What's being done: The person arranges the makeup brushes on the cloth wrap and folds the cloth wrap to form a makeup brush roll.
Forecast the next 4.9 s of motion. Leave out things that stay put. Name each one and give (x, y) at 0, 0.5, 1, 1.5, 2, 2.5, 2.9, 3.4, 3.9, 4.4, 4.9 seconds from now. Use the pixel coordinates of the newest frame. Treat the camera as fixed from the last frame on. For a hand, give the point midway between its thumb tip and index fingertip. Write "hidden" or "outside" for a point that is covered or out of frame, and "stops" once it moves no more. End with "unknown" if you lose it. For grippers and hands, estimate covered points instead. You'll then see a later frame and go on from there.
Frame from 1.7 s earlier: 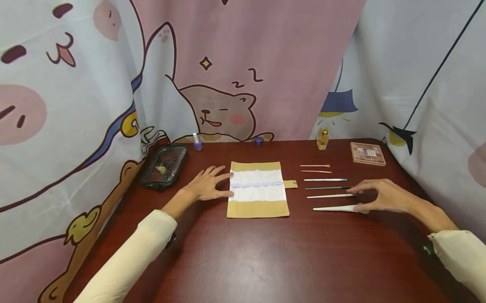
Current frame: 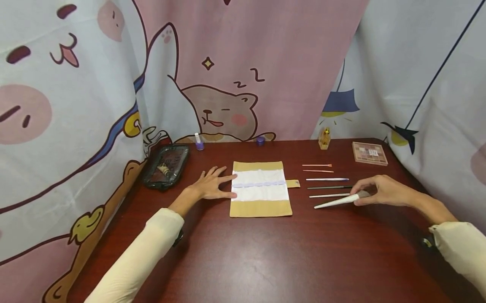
large white powder brush: (342, 201) (338, 207) (338, 207) (338, 202) (325, 186) (310, 173) (296, 167) (273, 162) (256, 158) (245, 162) (241, 173)
right hand: (360, 201) (356, 202) (358, 211) (357, 201) (339, 171) (323, 159) (302, 150) (278, 142) (261, 140) (251, 146) (245, 158)

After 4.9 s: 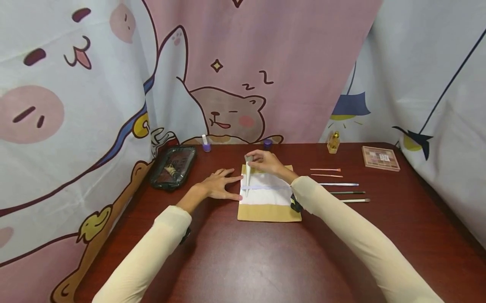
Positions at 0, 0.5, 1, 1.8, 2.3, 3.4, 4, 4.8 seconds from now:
large white powder brush: (248, 176) (247, 186) (247, 189) stops
slim white makeup brush: (349, 200) (349, 200) (349, 200) (349, 200) (349, 200) (349, 200) (355, 205) (358, 206)
right hand: (253, 160) (252, 174) (252, 180) (262, 179) (282, 179) (347, 187) (368, 200) (370, 201)

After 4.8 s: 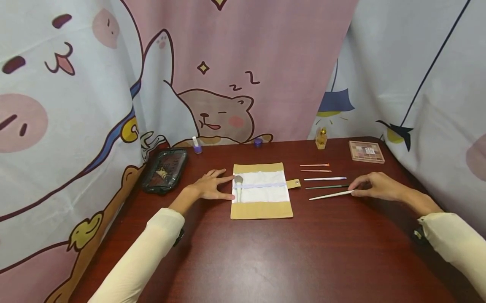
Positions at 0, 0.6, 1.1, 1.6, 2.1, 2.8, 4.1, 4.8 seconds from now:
slim white makeup brush: (333, 195) (334, 189) (324, 178) (307, 172) (286, 166) (262, 165) (248, 173) (249, 186)
right hand: (357, 193) (354, 177) (338, 154) (316, 149) (294, 144) (268, 145) (253, 156) (253, 175)

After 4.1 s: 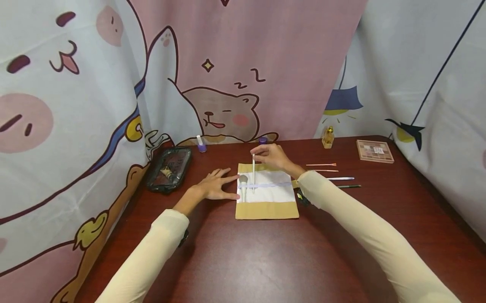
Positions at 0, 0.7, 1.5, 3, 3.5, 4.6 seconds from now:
slim white makeup brush: (254, 173) (254, 186) stops
right hand: (258, 155) (258, 174) (260, 180) (308, 173) (340, 175) (362, 186)

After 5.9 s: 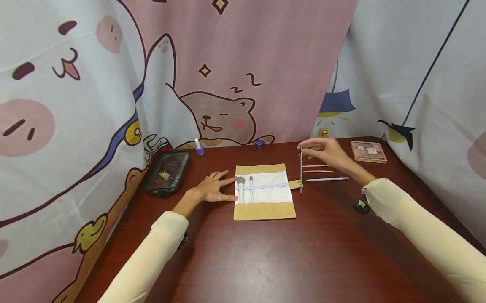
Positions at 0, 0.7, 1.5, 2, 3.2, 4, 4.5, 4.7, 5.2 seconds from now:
thin dark green makeup brush: (301, 169) (274, 166) (262, 167) (261, 179) (262, 189) stops
right hand: (307, 149) (278, 146) (266, 150) (265, 160) (267, 179) (279, 175) (298, 172) (308, 170) (332, 170)

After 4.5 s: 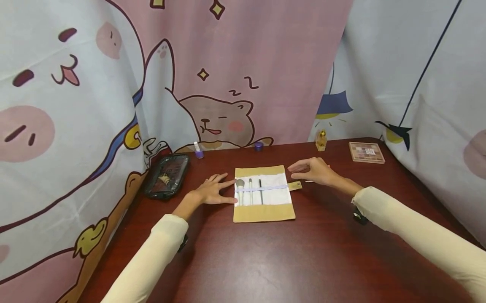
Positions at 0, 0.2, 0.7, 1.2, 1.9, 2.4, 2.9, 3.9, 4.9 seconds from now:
thin lavender makeup brush: (310, 181) (310, 181) (310, 181) (310, 181) (325, 181) (323, 176) (315, 170) (280, 166) (266, 168)
right hand: (296, 173) (306, 171) (330, 171) (347, 175) (346, 180) (342, 170) (328, 154) (286, 146) (272, 152)

